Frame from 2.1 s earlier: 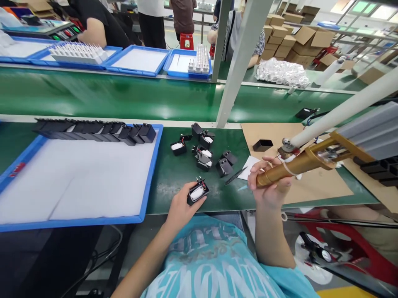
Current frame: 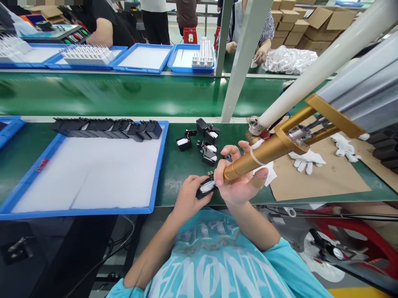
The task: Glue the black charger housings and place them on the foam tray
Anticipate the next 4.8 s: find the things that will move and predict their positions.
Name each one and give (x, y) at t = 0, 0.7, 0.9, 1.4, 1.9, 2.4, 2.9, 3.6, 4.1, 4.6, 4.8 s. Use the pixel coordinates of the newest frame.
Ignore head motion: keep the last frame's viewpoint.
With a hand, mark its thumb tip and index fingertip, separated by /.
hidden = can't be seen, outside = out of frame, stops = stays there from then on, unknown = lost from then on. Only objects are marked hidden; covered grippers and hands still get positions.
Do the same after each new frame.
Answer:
gold glue dispenser: (267, 151) (281, 156) (282, 157) (283, 157) (284, 158) (286, 157) (285, 157) (285, 154) stops
black charger housing: (206, 187) (199, 185) (198, 186) (197, 186) (199, 184) (200, 188) (199, 187) (200, 181) (203, 181) (205, 183) (204, 184)
left hand: (209, 191)/(209, 180) (196, 193)/(194, 181) (194, 193)/(195, 183) (198, 191)/(194, 174) (200, 185)/(208, 180) (201, 193)/(210, 186) (197, 183)/(202, 170) (208, 181)/(201, 162) (205, 183)/(213, 172) (211, 182)/(214, 178) (210, 184)/(213, 175)
right hand: (270, 167)/(240, 149) (284, 168)/(257, 149) (284, 168)/(257, 150) (282, 167)/(257, 150) (286, 167)/(262, 153) (288, 167)/(266, 157) (286, 168)/(265, 159) (287, 163)/(267, 153) stops

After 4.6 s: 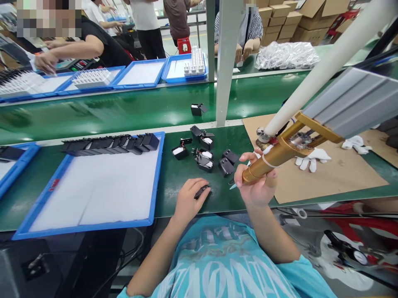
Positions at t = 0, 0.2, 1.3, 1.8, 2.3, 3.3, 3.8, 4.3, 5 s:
gold glue dispenser: (275, 157) (274, 158) (275, 162) (271, 160) (273, 161) (276, 162) (278, 165) (252, 161) (247, 166)
black charger housing: (201, 191) (201, 192) (178, 196) (60, 164) (64, 162) stops
black charger housing: (197, 109) (197, 109) (197, 109) (197, 109) (197, 109) (180, 190) (186, 198) (185, 198) (164, 199)
left hand: (208, 190)/(211, 185) (208, 191)/(210, 182) (170, 190)/(173, 178) (70, 163)/(50, 158) (116, 120)/(111, 108) (189, 194)/(191, 178) (196, 199)/(199, 184) (196, 198)/(191, 188) (172, 183)/(184, 190)

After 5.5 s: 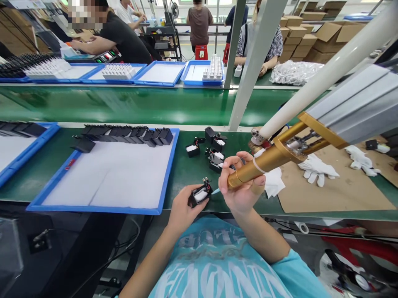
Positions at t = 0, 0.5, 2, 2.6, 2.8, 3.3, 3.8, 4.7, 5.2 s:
gold glue dispenser: (264, 163) (265, 163) (282, 166) (285, 166) (285, 166) (285, 166) (287, 168) (298, 168) (299, 170)
black charger housing: (200, 195) (202, 198) (204, 186) (208, 183) (211, 182) (209, 186) (209, 186) (149, 156) (147, 162)
black charger housing: (193, 150) (193, 150) (193, 150) (193, 150) (193, 150) (193, 150) (193, 150) (193, 150) (189, 167)
left hand: (205, 199)/(202, 188) (207, 203)/(203, 191) (209, 192)/(209, 178) (201, 186)/(209, 181) (202, 188)/(213, 173) (209, 188)/(211, 185) (206, 185)/(205, 180) (159, 155)/(152, 142) (192, 172)/(191, 158)
right hand: (265, 176)/(239, 155) (266, 175)/(241, 158) (288, 177)/(258, 161) (293, 176)/(262, 164) (293, 176)/(264, 164) (293, 175)/(266, 163) (297, 178)/(269, 165) (304, 179)/(279, 166) (304, 181)/(276, 170)

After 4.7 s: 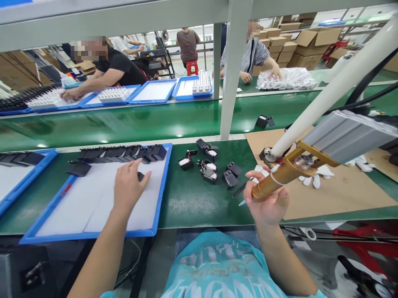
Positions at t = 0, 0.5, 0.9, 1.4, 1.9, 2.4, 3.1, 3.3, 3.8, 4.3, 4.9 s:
gold glue dispenser: (281, 176) (281, 179) (272, 180) (263, 178) (249, 177) (250, 178) (245, 177) (242, 178) (247, 176) (257, 175) (262, 175)
black charger housing: (186, 163) (182, 181) (195, 212) (196, 209) (199, 214) (199, 216) (204, 213) (206, 215) (199, 208) (200, 204) (202, 204)
left hand: (153, 172)/(145, 160) (187, 186)/(185, 172) (201, 218)/(198, 194) (203, 212)/(195, 194) (206, 218)/(202, 205) (208, 218)/(203, 204) (210, 216)/(208, 201) (213, 217)/(211, 201) (204, 212)/(202, 198) (206, 198)/(207, 191) (202, 198)/(209, 196)
right hand: (288, 187)/(264, 175) (287, 190)/(261, 179) (273, 189)/(252, 171) (264, 189)/(242, 171) (248, 193)/(227, 170) (248, 193)/(227, 175) (244, 195)/(222, 172) (241, 195)/(218, 176) (252, 192)/(229, 174) (263, 187)/(243, 176) (268, 187)/(248, 175)

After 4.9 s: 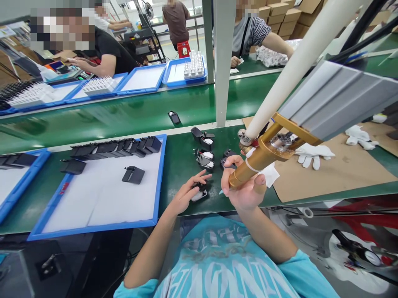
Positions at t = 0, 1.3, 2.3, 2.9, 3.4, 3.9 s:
gold glue dispenser: (257, 161) (261, 159) (258, 163) (259, 163) (263, 156) (268, 149)
black charger housing: (133, 175) (133, 175) (140, 177) (88, 161) hidden hidden
black charger housing: (199, 193) (200, 195) (131, 175) (73, 164) hidden hidden
black charger housing: (174, 118) (174, 118) (174, 118) (174, 118) (174, 118) (92, 65)
left hand: (199, 187)/(206, 185) (206, 196)/(208, 187) (150, 176)/(144, 170) (98, 162)/(86, 155) unknown
right hand: (264, 173)/(243, 161) (267, 171)/(248, 162) (267, 171)/(248, 153) (271, 170)/(248, 153) unknown

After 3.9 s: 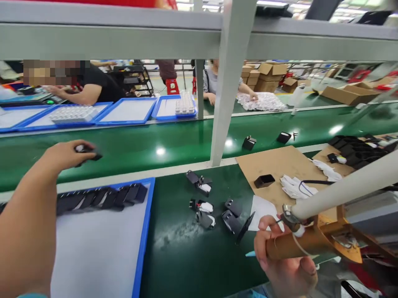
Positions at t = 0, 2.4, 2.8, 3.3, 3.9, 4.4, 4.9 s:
gold glue dispenser: (305, 242) (270, 140) stops
black charger housing: (86, 152) hidden hidden hidden (193, 244) (193, 244) (197, 245)
black charger housing: (249, 143) (249, 143) (249, 143) (192, 153) (182, 185) (198, 180) (210, 176)
right hand: (314, 261)/(279, 219) (235, 176)/(236, 163) unknown

